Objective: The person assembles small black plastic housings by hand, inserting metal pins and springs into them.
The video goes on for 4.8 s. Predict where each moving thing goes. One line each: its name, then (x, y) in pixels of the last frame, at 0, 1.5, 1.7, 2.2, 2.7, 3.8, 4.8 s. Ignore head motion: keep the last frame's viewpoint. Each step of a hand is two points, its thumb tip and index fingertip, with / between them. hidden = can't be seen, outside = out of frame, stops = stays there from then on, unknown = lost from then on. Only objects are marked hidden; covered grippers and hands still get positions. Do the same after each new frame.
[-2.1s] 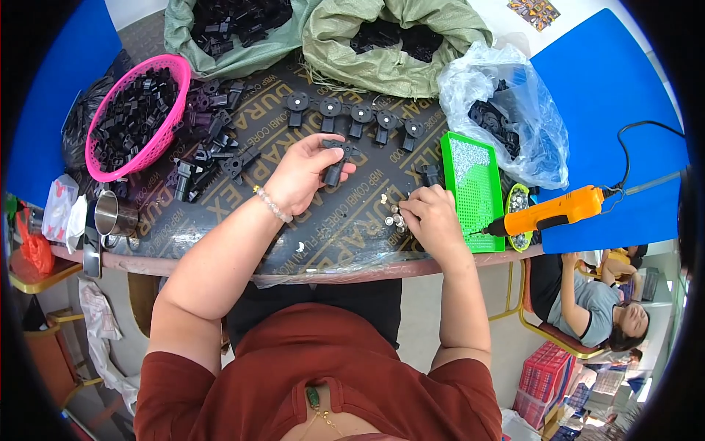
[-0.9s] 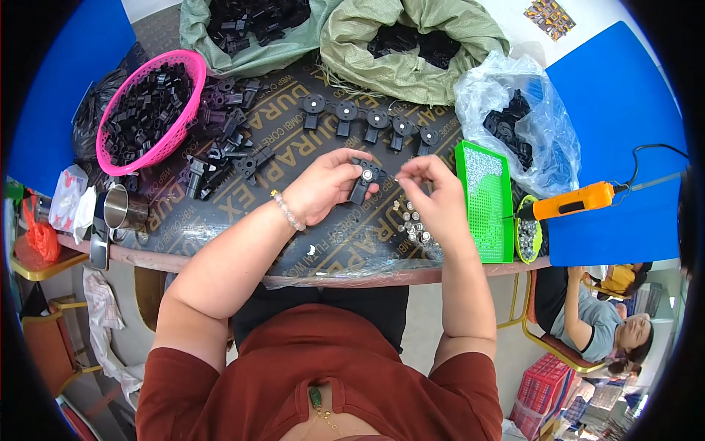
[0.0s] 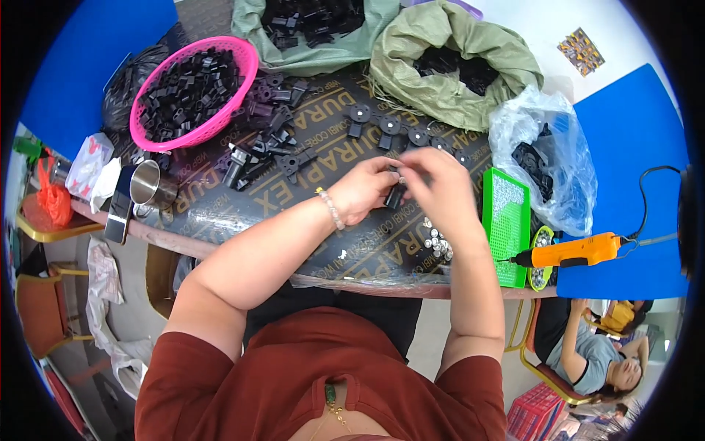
black plastic housing: (395, 192) (392, 174) (392, 165) (390, 158) (375, 145) (383, 157) (377, 178)
bunch of black plastic discs: hidden hidden (518, 155) (546, 160) (386, 225) stops
black plastic disc: hidden hidden hidden hidden hidden (393, 248) (383, 163)
left hand: (399, 173)/(406, 168) (386, 167)/(395, 160) (381, 159)/(390, 152) (379, 149)/(389, 142) (364, 133)/(374, 124) (379, 141)/(388, 134) (389, 160)/(390, 151)
right hand: (403, 173)/(402, 163) (509, 158)/(532, 154) (509, 165)/(523, 151) (544, 157)/(547, 154) (378, 255)/(370, 236) (387, 261)/(405, 232) (398, 180)/(397, 134)

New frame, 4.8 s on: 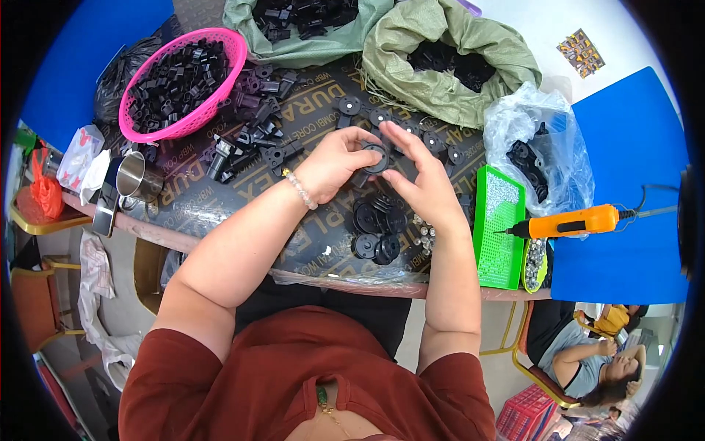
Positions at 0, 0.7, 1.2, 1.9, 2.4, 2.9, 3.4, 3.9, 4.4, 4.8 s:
black plastic housing: (365, 172) (341, 130) (345, 151) stops
black plastic housing: hidden hidden (293, 143) (362, 124) (381, 154) (379, 164) (363, 145) (363, 146) (382, 169) (385, 173)
black plastic disc: (373, 158) (356, 145) (343, 136) stops
black plastic disc: hidden hidden hidden hidden hidden hidden (381, 199) (408, 187) (404, 156) (393, 160)
left hand: (380, 155)/(381, 146) (348, 135)/(334, 114) (296, 156)/(290, 132) (351, 119)/(342, 117) (373, 161)/(377, 132) (385, 179)/(388, 148) (369, 134)/(368, 123) (370, 136)/(368, 125) (377, 153)/(384, 142) (381, 159)/(389, 143)
right hand: (389, 176)/(389, 129) (389, 190)/(392, 175) (380, 202)/(378, 182) (421, 222)/(425, 213) (419, 202)/(414, 192) (399, 171)/(404, 161) (386, 211)/(375, 188) (405, 189)/(407, 170) (398, 175)/(410, 133) (390, 182)/(398, 145)

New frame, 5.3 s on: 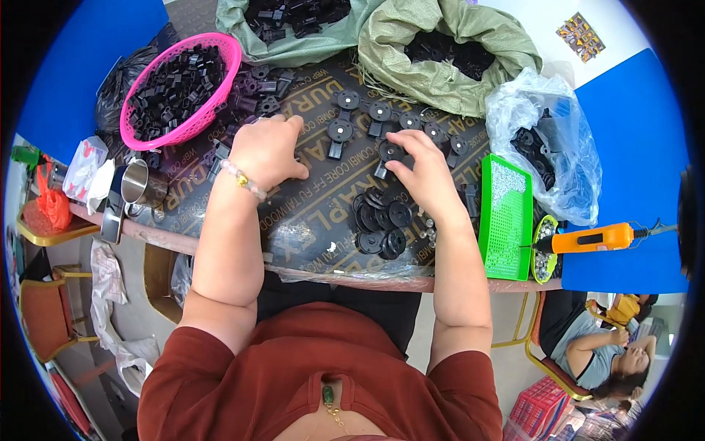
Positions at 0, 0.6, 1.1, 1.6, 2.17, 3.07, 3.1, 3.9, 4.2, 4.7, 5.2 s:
black plastic housing: (384, 164) (373, 152) stops
black plastic housing: (298, 148) (327, 129) (395, 167) (378, 141) (383, 166) (380, 163) (380, 165) (382, 179) (385, 182) (408, 165) (400, 166)
black plastic disc: (391, 151) (378, 137) stops
black plastic disc: hidden hidden hidden hidden hidden (416, 152) (413, 152) (392, 166) (395, 167) (417, 152) (407, 151)
small metal pin: (391, 151) (378, 138) stops
small metal pin: hidden hidden hidden hidden (387, 155) (384, 154) (385, 156) (392, 164) (395, 167) (417, 152) (407, 151)
left hand: (301, 168)/(295, 134) (345, 149)/(355, 118) (384, 177)/(397, 146) (381, 162)/(390, 127) (393, 171)/(400, 146) (371, 135)/(391, 140) (372, 136)/(393, 142) (382, 145)/(399, 152) (385, 150)/(401, 153) (332, 114)/(331, 97) (286, 140)/(292, 119)
right hand: (392, 166)/(391, 137) (444, 189)/(445, 182) (432, 213)/(436, 212) (438, 213)/(439, 209) (399, 155)/(403, 153) (413, 174)/(423, 133) (407, 176)/(418, 133) (397, 187)/(397, 146) (398, 187)/(399, 144) (416, 170)/(421, 138) (421, 169)/(426, 145)

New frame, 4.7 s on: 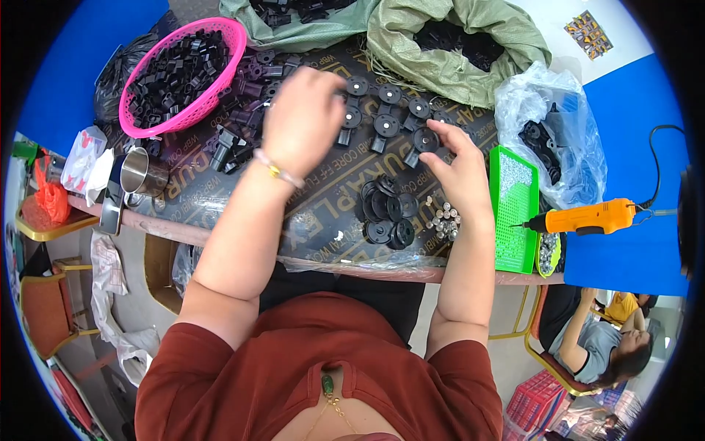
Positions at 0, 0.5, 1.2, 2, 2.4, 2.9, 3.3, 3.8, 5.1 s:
black plastic housing: hidden hidden (393, 141) (381, 147) (380, 143) (385, 141) (390, 146) (390, 154) (414, 188)
black plastic disc: hidden hidden hidden hidden (425, 194) (431, 192) (421, 145) (402, 140) (426, 174)
small metal pin: hidden hidden hidden hidden hidden (387, 134) (393, 138) hidden (423, 169)
left hand: (339, 100)/(338, 82) (289, 126)/(295, 105) (394, 133)/(402, 120) (392, 137)/(398, 126) (391, 136)/(395, 124) (377, 120)/(393, 116) (383, 128)/(397, 120) (386, 132)/(402, 122) (409, 167)/(427, 151)
right hand: (424, 158)/(429, 126) (429, 157)/(434, 133) (450, 202)/(451, 202) (421, 194)/(425, 170) (430, 190)/(435, 183) (426, 204)/(436, 173) (409, 166)/(432, 138) (391, 160)/(415, 135) (416, 194)/(430, 153)

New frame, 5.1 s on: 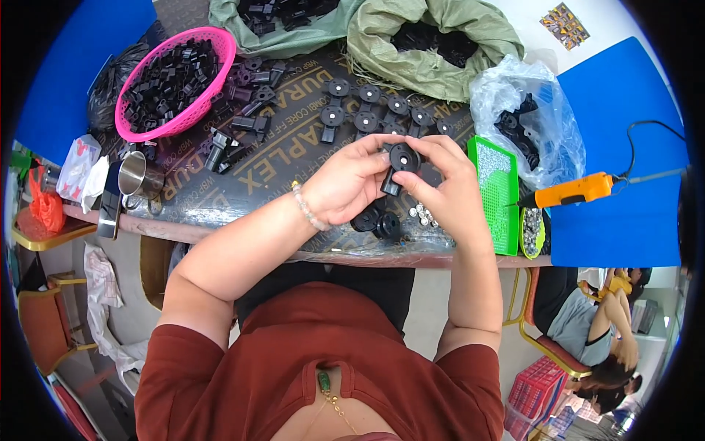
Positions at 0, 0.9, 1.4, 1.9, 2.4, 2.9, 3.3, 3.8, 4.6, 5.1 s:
black plastic housing: (395, 174) (399, 223) (390, 232) (380, 231) (412, 160) stops
black plastic housing: (251, 125) (251, 125) (251, 125) (251, 125) (294, 102) (362, 76) (361, 114) (361, 115) stops
black plastic housing: hidden (461, 178) (461, 178) (461, 178) (461, 178) (461, 178) (456, 166) (444, 170) stops
black plastic disc: (404, 159) (418, 208) (401, 215) (389, 215) (418, 146) stops
small metal pin: (404, 159) (396, 213) (394, 212) (386, 213) (403, 177) (419, 144) stops
left hand: (390, 156)/(406, 141) (386, 213)/(403, 192) (383, 221)/(396, 188) (371, 222)/(382, 182) (256, 119)/(267, 110) (364, 99)/(368, 62) (363, 113)/(368, 92) (356, 114)/(367, 95) unknown
right hand: (398, 181)/(409, 143) (410, 227)/(411, 192) (390, 235)/(407, 195) (387, 233)/(396, 193) (413, 159)/(424, 134) (473, 169)/(474, 159) (454, 180)/(461, 159) (448, 191)/(450, 184) (441, 219)/(445, 211) (444, 212)/(444, 206)

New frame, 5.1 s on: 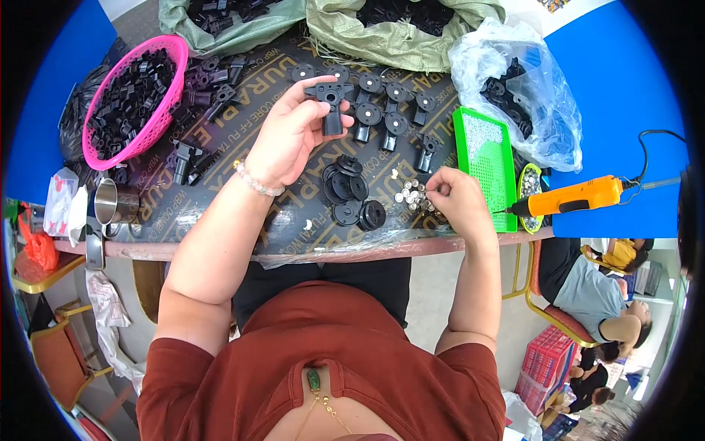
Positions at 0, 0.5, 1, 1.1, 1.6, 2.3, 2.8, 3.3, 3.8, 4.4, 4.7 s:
black plastic housing: (331, 105) (335, 108) (335, 110) (332, 111) (343, 121) (355, 135) (341, 124) (339, 123) (342, 121) stops
black plastic disc: hidden hidden hidden (362, 169) (378, 147) (367, 169) (435, 140) (433, 143) (424, 131) stops
left hand: (324, 105)/(335, 81) (330, 106)/(341, 83) (333, 109)/(344, 86) (329, 110)/(343, 87) (362, 141)/(355, 104) (372, 147)/(361, 117) (341, 121)/(351, 100) stops
right hand: (434, 193)/(434, 187) (435, 140)/(437, 140) (376, 174)/(368, 155) (363, 178)/(355, 156) (386, 147)/(382, 140) (370, 194)/(376, 176) (433, 151)/(441, 127) (429, 152)/(439, 133) (420, 142)/(430, 124) (420, 187)/(419, 183) (421, 189)/(427, 189)

